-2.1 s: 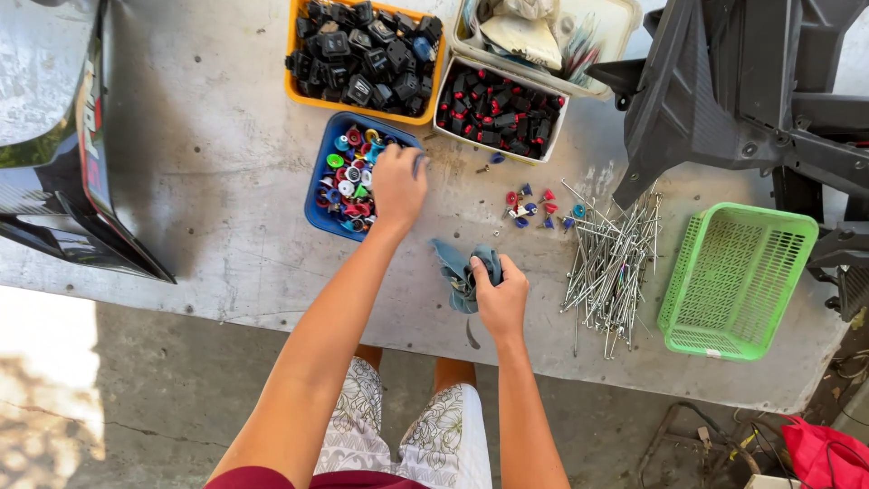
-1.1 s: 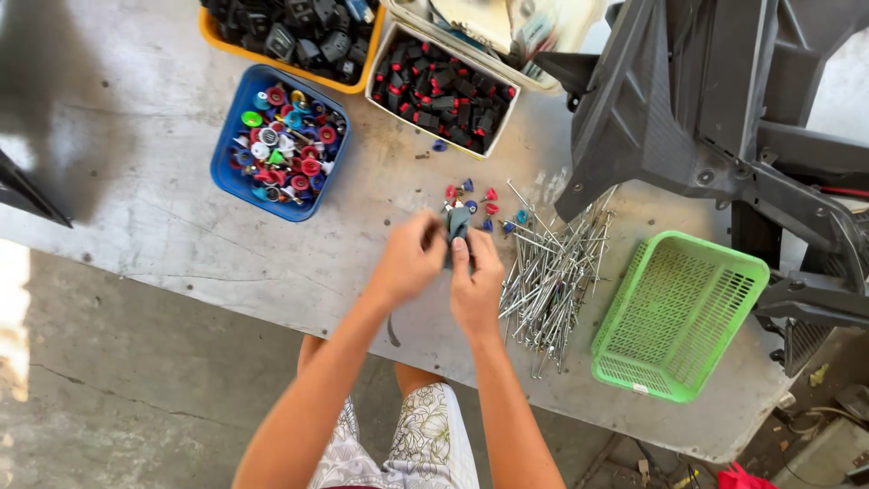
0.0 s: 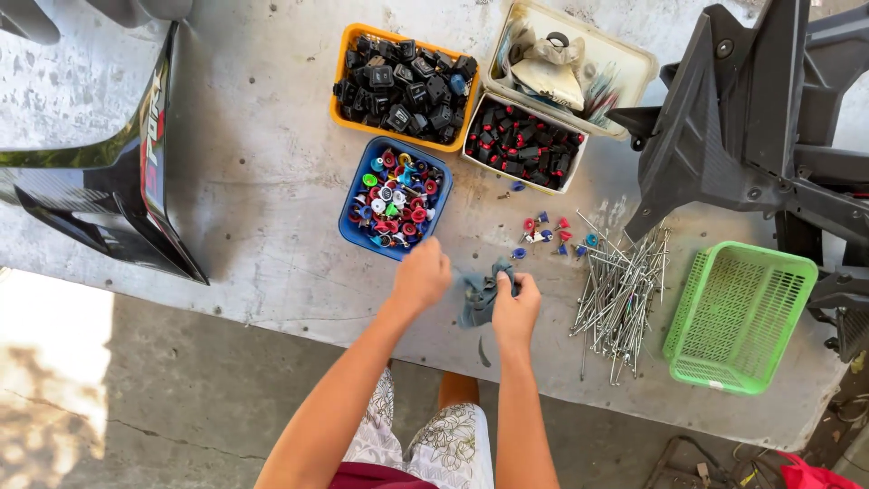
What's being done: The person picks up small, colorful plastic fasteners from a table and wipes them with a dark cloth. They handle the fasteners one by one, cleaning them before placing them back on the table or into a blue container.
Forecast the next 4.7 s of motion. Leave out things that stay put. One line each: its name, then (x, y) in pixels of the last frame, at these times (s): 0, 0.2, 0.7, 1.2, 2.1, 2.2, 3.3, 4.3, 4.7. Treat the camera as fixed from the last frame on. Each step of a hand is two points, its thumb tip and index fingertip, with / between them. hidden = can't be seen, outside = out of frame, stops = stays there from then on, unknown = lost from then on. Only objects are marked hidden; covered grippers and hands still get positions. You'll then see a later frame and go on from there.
dark blue-gray cloth: (482, 295) (476, 280) (503, 304) (539, 284) (523, 317) (514, 312) (521, 302) (549, 315) (539, 323)
blue-capped fastener: (517, 186) (517, 186) (517, 186) (517, 186) (517, 186) (517, 186) (529, 201) hidden hidden
left hand: (441, 256)/(435, 260) (433, 202)/(423, 212) (502, 210)/(496, 202) (533, 276)/(533, 281) (519, 294)/(517, 294) (513, 289)/(509, 295) (523, 203)/(515, 206) (549, 288)/(545, 283) (540, 292)/(535, 281)
right hand: (503, 276)/(501, 280) (496, 280)/(490, 285) (543, 290)/(527, 286) (548, 279)/(543, 270) (531, 277)/(531, 301) (533, 276)/(525, 292) (541, 290)/(539, 281) (550, 304)/(552, 300) (546, 297)/(541, 301)

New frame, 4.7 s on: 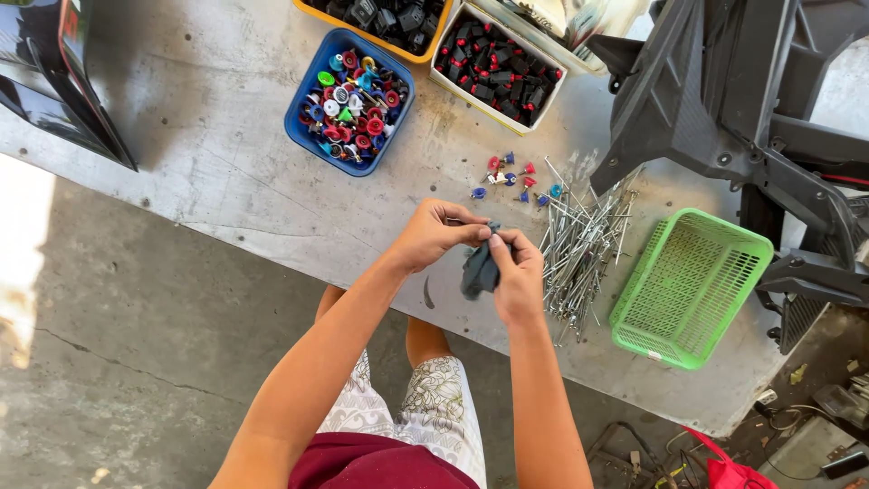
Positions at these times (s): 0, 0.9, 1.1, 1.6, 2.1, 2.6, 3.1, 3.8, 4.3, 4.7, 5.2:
dark blue-gray cloth: (481, 266) (414, 272) (417, 235) (426, 244) (438, 260) (474, 276) (486, 256) (441, 233) (408, 223) (412, 213) (386, 268)
blue-capped fastener: (478, 193) (478, 193) (478, 193) (478, 193) (478, 193) (487, 202) (465, 207) (421, 215) hidden hidden hidden
left hand: (486, 233)/(484, 222) (416, 226)/(462, 192) (420, 219)/(437, 163) (429, 222)/(451, 214) (388, 131)/(395, 119) (487, 215)/(480, 201) (492, 246)/(484, 234) (423, 231)/(427, 223) (396, 207)/(404, 191) (414, 192)/(418, 209) (430, 198)/(424, 206)
right hand: (491, 238)/(486, 241) (433, 236)/(431, 254) (445, 213)/(434, 224) (457, 227)/(451, 231) (471, 241)/(472, 245) (493, 271)/(496, 259) (499, 250)/(492, 243) (457, 231)/(459, 221) (401, 214)/(410, 206) (407, 206)/(408, 196) (433, 238)/(430, 217)

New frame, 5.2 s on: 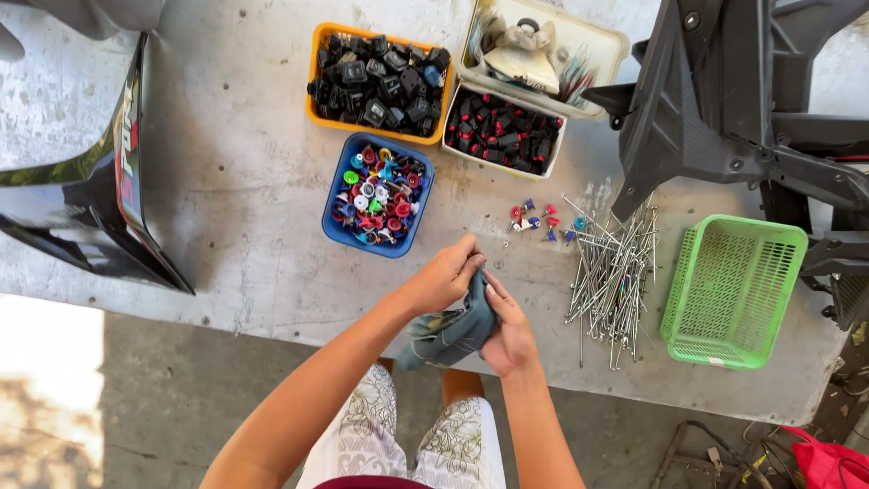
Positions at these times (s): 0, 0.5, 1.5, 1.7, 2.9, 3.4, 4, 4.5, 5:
dark blue-gray cloth: (452, 327) (526, 307) (530, 311) (528, 310) (458, 277) (454, 293) (508, 304) (526, 298) (508, 285)
left hand: (482, 256)/(476, 264) (381, 206)/(378, 201) (501, 258)/(506, 252) (497, 259)/(508, 255) (463, 255)/(464, 260) (399, 216)/(394, 229) (533, 272)/(516, 282) (518, 271)/(510, 277) (388, 208)/(380, 217)
right hand: (488, 291)/(480, 270) (534, 290)/(534, 279) (537, 288)/(534, 294) (534, 287)/(531, 293) (473, 253)/(468, 284) (456, 286)/(460, 277) (527, 280)/(525, 286) (520, 275)/(524, 297) (525, 211)/(529, 228)

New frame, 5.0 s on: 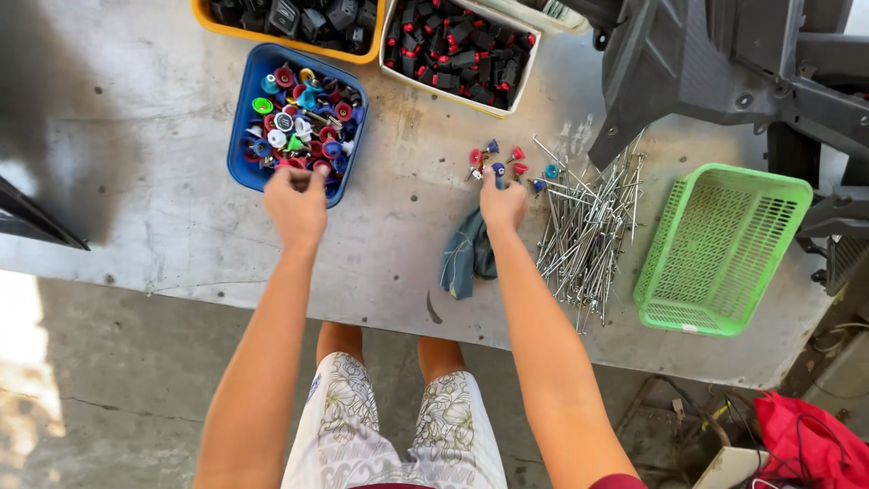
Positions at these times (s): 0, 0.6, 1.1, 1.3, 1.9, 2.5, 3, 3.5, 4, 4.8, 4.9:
dark blue-gray cloth: (467, 254) (420, 266) (413, 236) (428, 233) (436, 272) (506, 254) (473, 295) (441, 292) (451, 280) (462, 267) (472, 271)
white-capped fastener: hidden hidden (414, 212) (426, 214) (440, 238) (481, 253) (397, 221) (319, 191) hidden hidden hidden
white-capped fastener: (475, 174) (475, 174) (475, 174) (475, 174) (475, 174) (475, 174) (475, 174) (475, 174) (476, 191) (339, 204) (339, 204)
left hand: (320, 168)/(312, 178) (440, 228)/(442, 221) (421, 193)/(413, 215) (427, 199)/(425, 220) (442, 222)/(439, 229) (493, 257)/(479, 229) (466, 263)/(476, 261) (325, 190)/(328, 186) (475, 199)/(462, 187) (454, 179)/(463, 189) (469, 209)/(480, 206)
right hand: (488, 172)/(493, 191) (431, 242)/(433, 234) (420, 225)/(422, 213) (432, 224)/(428, 215) (448, 242)/(442, 246) (498, 255)/(497, 244) (475, 261)/(482, 292) (481, 249)/(473, 281) (483, 273)/(492, 264) (508, 259)/(513, 251) (499, 256)/(502, 249)

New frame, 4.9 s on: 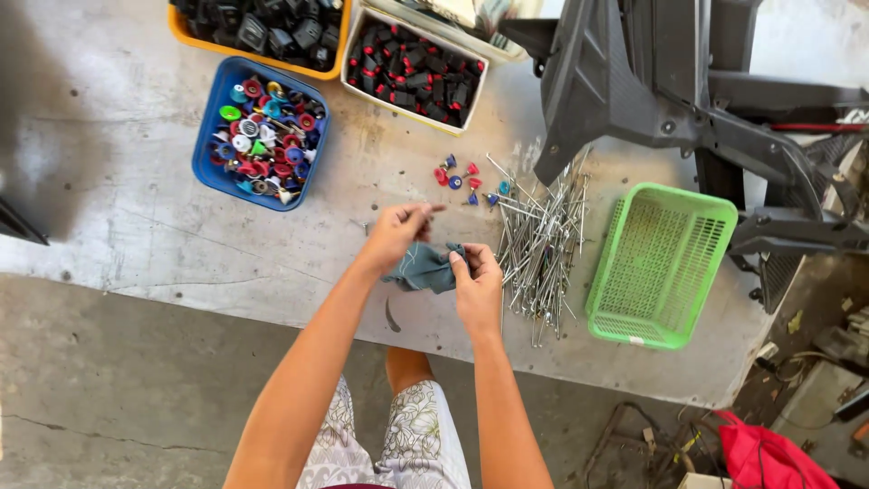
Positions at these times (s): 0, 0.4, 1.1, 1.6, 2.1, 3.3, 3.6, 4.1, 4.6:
dark blue-gray cloth: (428, 268) (452, 250) (421, 224) (396, 246) (374, 233) (460, 276) (439, 257) (399, 263) (348, 254)
small silver screw: hidden hidden (404, 236) (391, 234) (348, 209) hidden hidden hidden hidden
small silver screw: (365, 227) (365, 227) hidden hidden hidden (425, 240) hidden hidden hidden
left hand: (427, 209)/(439, 207) (449, 229)/(448, 229) (405, 248)/(414, 210) (387, 246)/(393, 241) (346, 200)/(343, 214) (426, 246)/(425, 244) (433, 244)/(437, 246) (392, 259)/(392, 261) (329, 241)/(342, 241)
right hand: (454, 254)/(457, 247) (443, 243)/(438, 243) (406, 243)/(407, 233) (387, 236)/(383, 233) (374, 261)/(373, 263) (461, 266)/(466, 247) (438, 251)/(443, 243) (410, 226)/(414, 254) (351, 243)/(340, 238)

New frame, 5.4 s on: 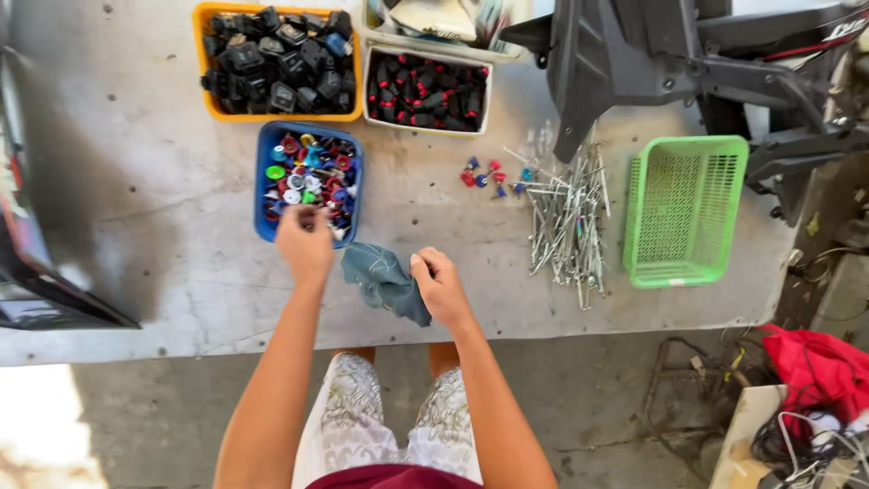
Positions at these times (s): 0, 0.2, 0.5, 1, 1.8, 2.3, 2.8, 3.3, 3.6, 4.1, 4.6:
dark blue-gray cloth: (386, 281) (461, 265) (486, 293) (507, 251) (441, 275) (432, 249) (451, 283) (417, 294) (474, 286) (510, 251) (499, 237)
red-capped fastener: (468, 181) (468, 181) (468, 181) (480, 202) (460, 216) (401, 223) hidden hidden hidden hidden hidden
blue-capped fastener: (472, 163) (472, 163) (472, 163) (472, 163) (472, 163) (472, 163) (472, 163) (472, 163) (472, 163) (487, 185) (490, 227)
left hand: (325, 212)/(317, 212) (394, 181)/(376, 173) (467, 194)/(452, 178) (475, 199)/(478, 193) (464, 216)/(460, 215) (420, 231)/(413, 224) (399, 253)/(402, 264) (339, 208)/(329, 208) (435, 185)/(423, 175) (479, 197)/(475, 190) (477, 232)/(482, 231)
right hand: (414, 258)/(419, 284) (486, 262)/(471, 270) (507, 256)/(495, 276) (502, 239)/(506, 233) (469, 232)/(466, 231) (430, 230)/(426, 221) (415, 268)/(424, 286) (440, 257)/(433, 273) (490, 260)/(474, 258) (514, 232)/(513, 223) (496, 232)/(492, 230)

